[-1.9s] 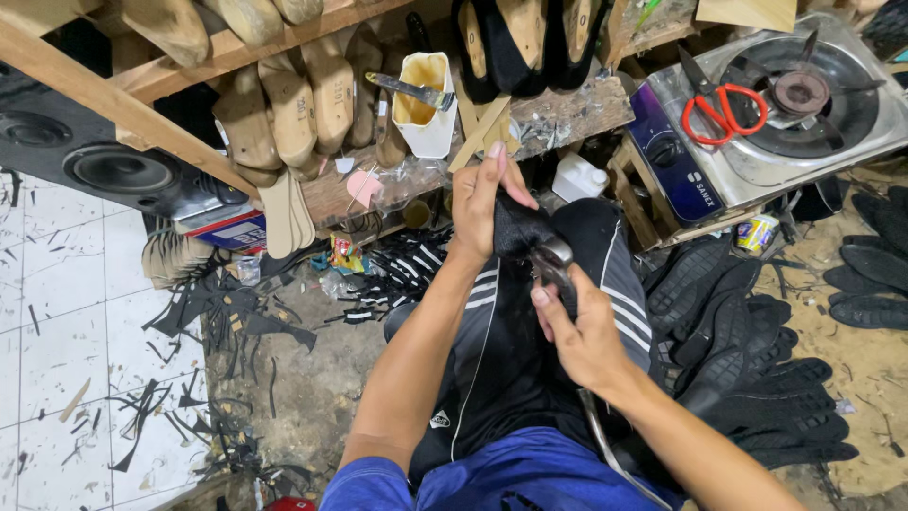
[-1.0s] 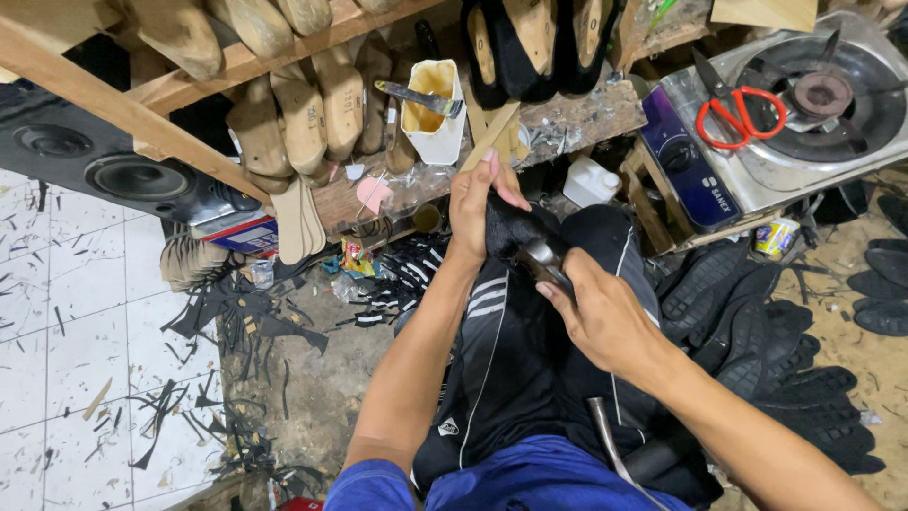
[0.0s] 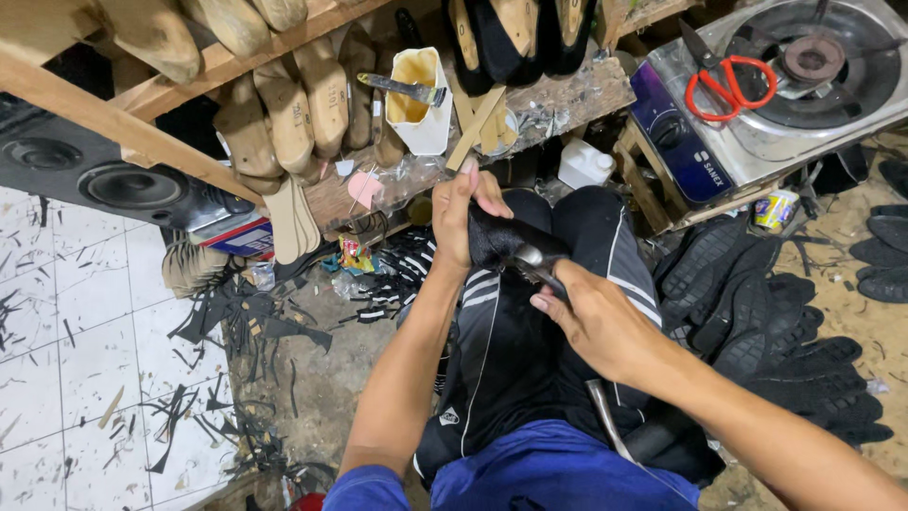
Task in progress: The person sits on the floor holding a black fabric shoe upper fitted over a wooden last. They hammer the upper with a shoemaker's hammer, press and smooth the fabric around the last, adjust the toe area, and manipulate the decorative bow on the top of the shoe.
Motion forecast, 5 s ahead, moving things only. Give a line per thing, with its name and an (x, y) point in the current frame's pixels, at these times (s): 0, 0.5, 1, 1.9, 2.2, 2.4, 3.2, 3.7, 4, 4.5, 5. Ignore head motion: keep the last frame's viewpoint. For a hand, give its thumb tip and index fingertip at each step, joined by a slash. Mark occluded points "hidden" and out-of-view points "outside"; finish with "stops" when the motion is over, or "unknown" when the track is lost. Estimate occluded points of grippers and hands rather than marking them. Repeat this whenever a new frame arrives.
black shoe upper on wooden last: (511, 241) (510, 248) (513, 252) (503, 256) (501, 256) (502, 254) (564, 256) (564, 247) (571, 249) (558, 249) (566, 258)
metal lasting pincers: (546, 275) (530, 286) (526, 291) (512, 297) (526, 297) (511, 291) (521, 434) stops
shoemaker's hammer with black handle: (616, 437) (616, 437) (616, 437) (616, 437) (616, 437) (627, 426) (661, 395) (530, 267) (523, 263) (612, 253) (601, 285)
left hand: (466, 167)/(487, 211) (461, 177)/(481, 221) (461, 182)/(483, 226) (444, 188)/(462, 231) (445, 191)/(464, 234) (437, 191)/(456, 230) (467, 193)/(485, 216) (467, 192)/(486, 216) stops
right hand: (535, 301)/(557, 290) (531, 310)/(549, 296) (530, 321)/(549, 308) (512, 319)/(530, 303) (519, 326)/(529, 327) (505, 315)/(507, 288) (700, 417)/(680, 384) (535, 291)/(536, 265) (533, 289)/(540, 268) (570, 275)/(570, 272) (580, 302)/(575, 293)

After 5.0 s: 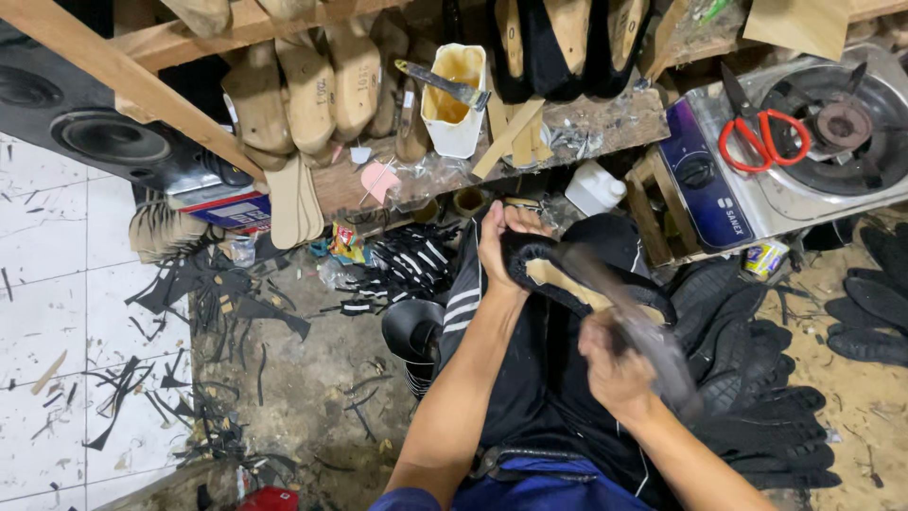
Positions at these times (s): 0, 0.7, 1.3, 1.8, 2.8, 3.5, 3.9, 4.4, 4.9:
black shoe upper on wooden last: (582, 284) (590, 282) (584, 284) (576, 292) (564, 312) stops
shoemaker's hammer with black handle: (633, 324) (582, 308) (595, 308) (671, 340) (900, 416) (628, 284) (620, 320) (616, 297) (624, 311)
left hand: (494, 203)/(512, 232) (493, 206)/(515, 233) (488, 207)/(511, 232) (486, 206)/(510, 235) (584, 194)/(589, 223) (588, 190)/(593, 222) (591, 188)/(595, 217) stops
right hand: (603, 336)/(597, 325) (562, 320)/(576, 312) (583, 333)/(585, 326) (601, 331)/(598, 336) (748, 407)/(736, 370) (623, 315)/(642, 297) (626, 320)/(651, 303) (613, 319)/(635, 296) (610, 327)/(628, 312)

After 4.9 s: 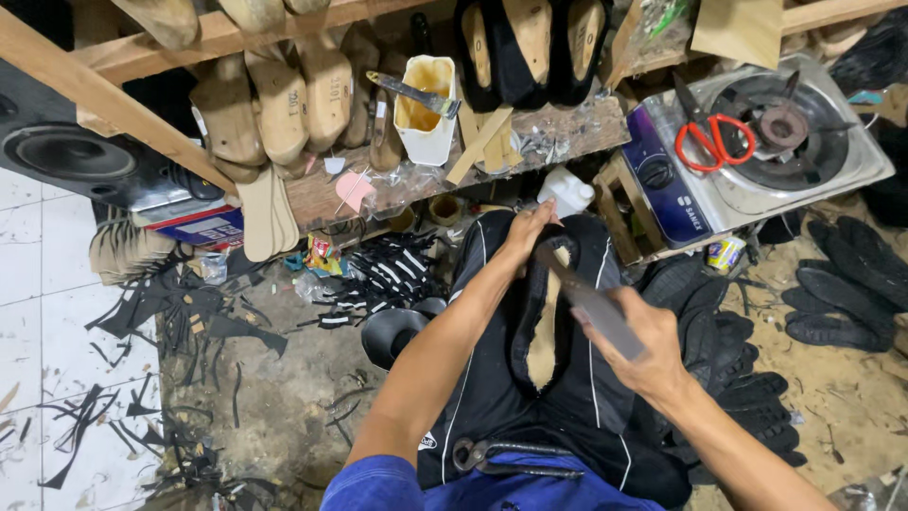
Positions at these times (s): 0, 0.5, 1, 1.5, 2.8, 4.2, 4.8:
black shoe upper on wooden last: (543, 315) (544, 312) (542, 313) (545, 311) (557, 278) (528, 268) (480, 249)
shoemaker's hammer with black handle: (596, 305) (657, 303) (618, 270) (639, 327) (729, 396) (704, 286) (826, 266)
left hand: (562, 186)/(568, 216) (555, 192)/(561, 220) (555, 193)/(563, 223) (555, 190)/(563, 221) (575, 314)/(557, 234) (563, 291)/(522, 211) (403, 236)/(423, 234)
right hand: (584, 322)/(600, 307) (599, 293)/(603, 296) (598, 301)/(608, 287) (602, 316)/(623, 299) (682, 403)/(695, 375) (657, 319)/(641, 329) (772, 365)/(748, 365)

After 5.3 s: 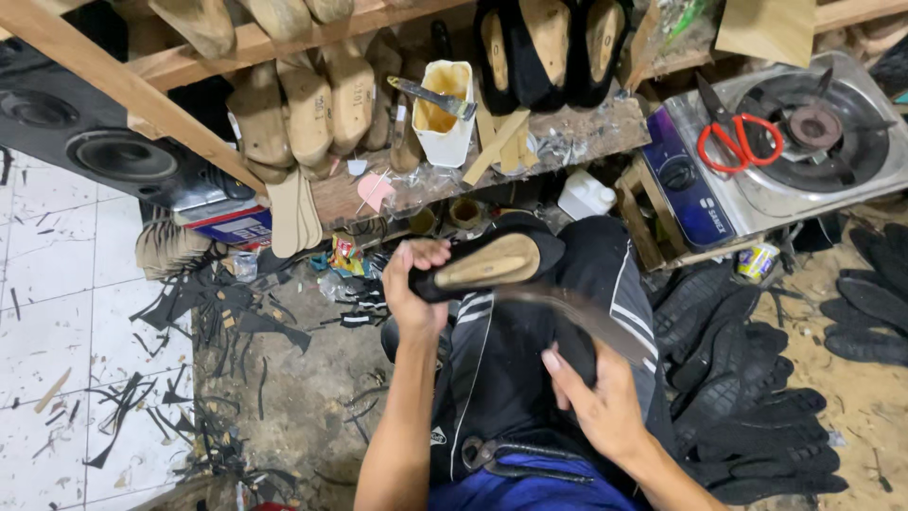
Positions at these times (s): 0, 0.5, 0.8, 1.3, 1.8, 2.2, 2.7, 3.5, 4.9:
black shoe upper on wooden last: (485, 264) (511, 282) (595, 290) (554, 320) (557, 321) (557, 321) (556, 321) (524, 273) (498, 228)
metal lasting pincers: (521, 458) (521, 458) (521, 458) (521, 458) (521, 458) (521, 458) (521, 458) (521, 458) (577, 330)
shoemaker's hammer with black handle: (575, 319) (661, 415) (661, 415) (661, 415) (661, 415) (661, 415) (661, 415) (597, 454) (584, 445)
left hand: (403, 246)/(426, 265) (470, 307)/(484, 292) (544, 322)/(560, 299) (499, 209)/(592, 229) (504, 212)/(591, 233) (506, 212)/(591, 234) (507, 214)/(586, 234) (532, 229)/(524, 228) (518, 219)/(501, 201)
right hand: (552, 357)/(556, 358) (630, 394)/(634, 380) (562, 380)/(625, 324) (544, 413)/(588, 360) (545, 416)/(590, 362) (547, 416)/(591, 362) (548, 415)/(591, 361) (570, 369)/(564, 363) (561, 324)/(566, 323)

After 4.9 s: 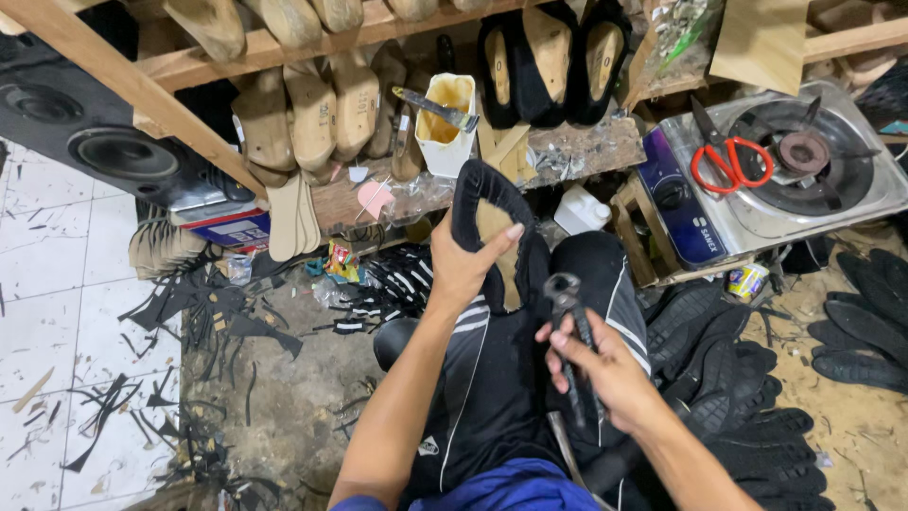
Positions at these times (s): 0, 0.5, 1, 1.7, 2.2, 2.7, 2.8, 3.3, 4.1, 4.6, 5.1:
black shoe upper on wooden last: (497, 238) (497, 251) (497, 253) (555, 310) (552, 323) (558, 336) (560, 335) (560, 338) (568, 326) (590, 307) (591, 299)
metal lasting pincers: (573, 341) (622, 169) (599, 147) stops
left hand: (517, 231)/(500, 213) (518, 252)/(503, 224) (518, 262)/(504, 234) (481, 239)/(526, 202) (478, 212)/(582, 211) (482, 219)/(590, 214) (483, 220)/(590, 212) (488, 221)/(597, 215) (501, 220)/(578, 185) (574, 285)/(564, 277) (577, 267)/(574, 263)
right hand: (556, 336)/(561, 335) (601, 190)/(619, 166) (572, 155)/(611, 130) (573, 409)/(554, 341) (534, 422)/(595, 360) (537, 426)/(601, 377) (538, 425)/(602, 380) (540, 427)/(604, 380) (549, 419)/(612, 367) (620, 307)/(604, 299) (619, 295)/(588, 293)

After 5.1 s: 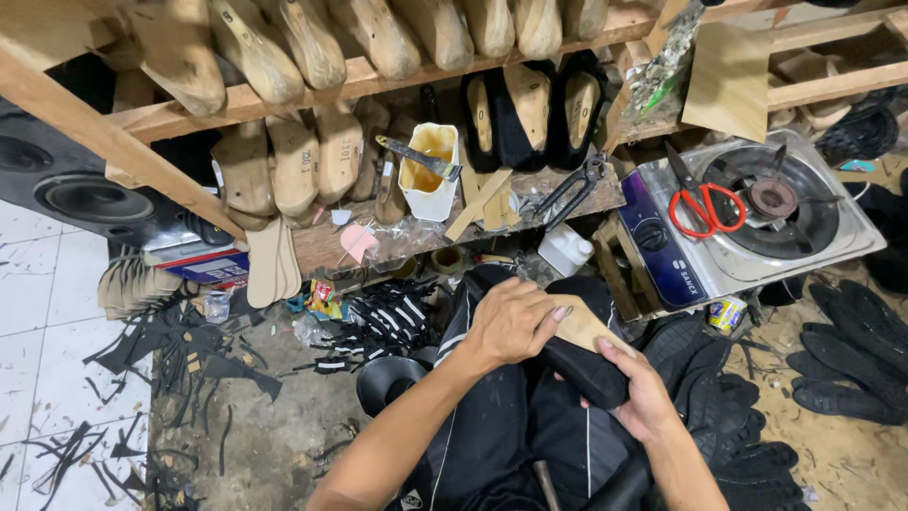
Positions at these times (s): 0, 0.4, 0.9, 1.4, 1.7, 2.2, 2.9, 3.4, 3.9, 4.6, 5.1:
black shoe upper on wooden last: (576, 345) (558, 343) (532, 347) (542, 350) (552, 351) (594, 337) (584, 353) (564, 375) (578, 331) (554, 335) (554, 335)
narrow tan cardboard strip: (478, 203) (478, 203) (478, 203) (478, 203) (478, 203) (478, 203) (478, 203) (478, 203) (478, 203) (485, 192) (559, 267)
left hand: (562, 315)/(558, 310) (501, 288)/(487, 262) (482, 248)/(549, 248) (482, 258)/(566, 266) (482, 261)/(570, 258) (554, 333)/(562, 259) (561, 358)/(557, 284) (526, 318)/(567, 288) (573, 318)/(570, 277) (462, 231)/(460, 215) (497, 304)/(508, 290)
right hand: (604, 340)/(573, 336) (599, 368)/(582, 349) (522, 443)/(566, 395) (529, 449)/(578, 412) (554, 454)/(597, 393) (607, 401)/(570, 398) (585, 411)/(554, 431) (579, 412)/(539, 439) (591, 413)/(577, 391) outside (619, 371)/(619, 344)

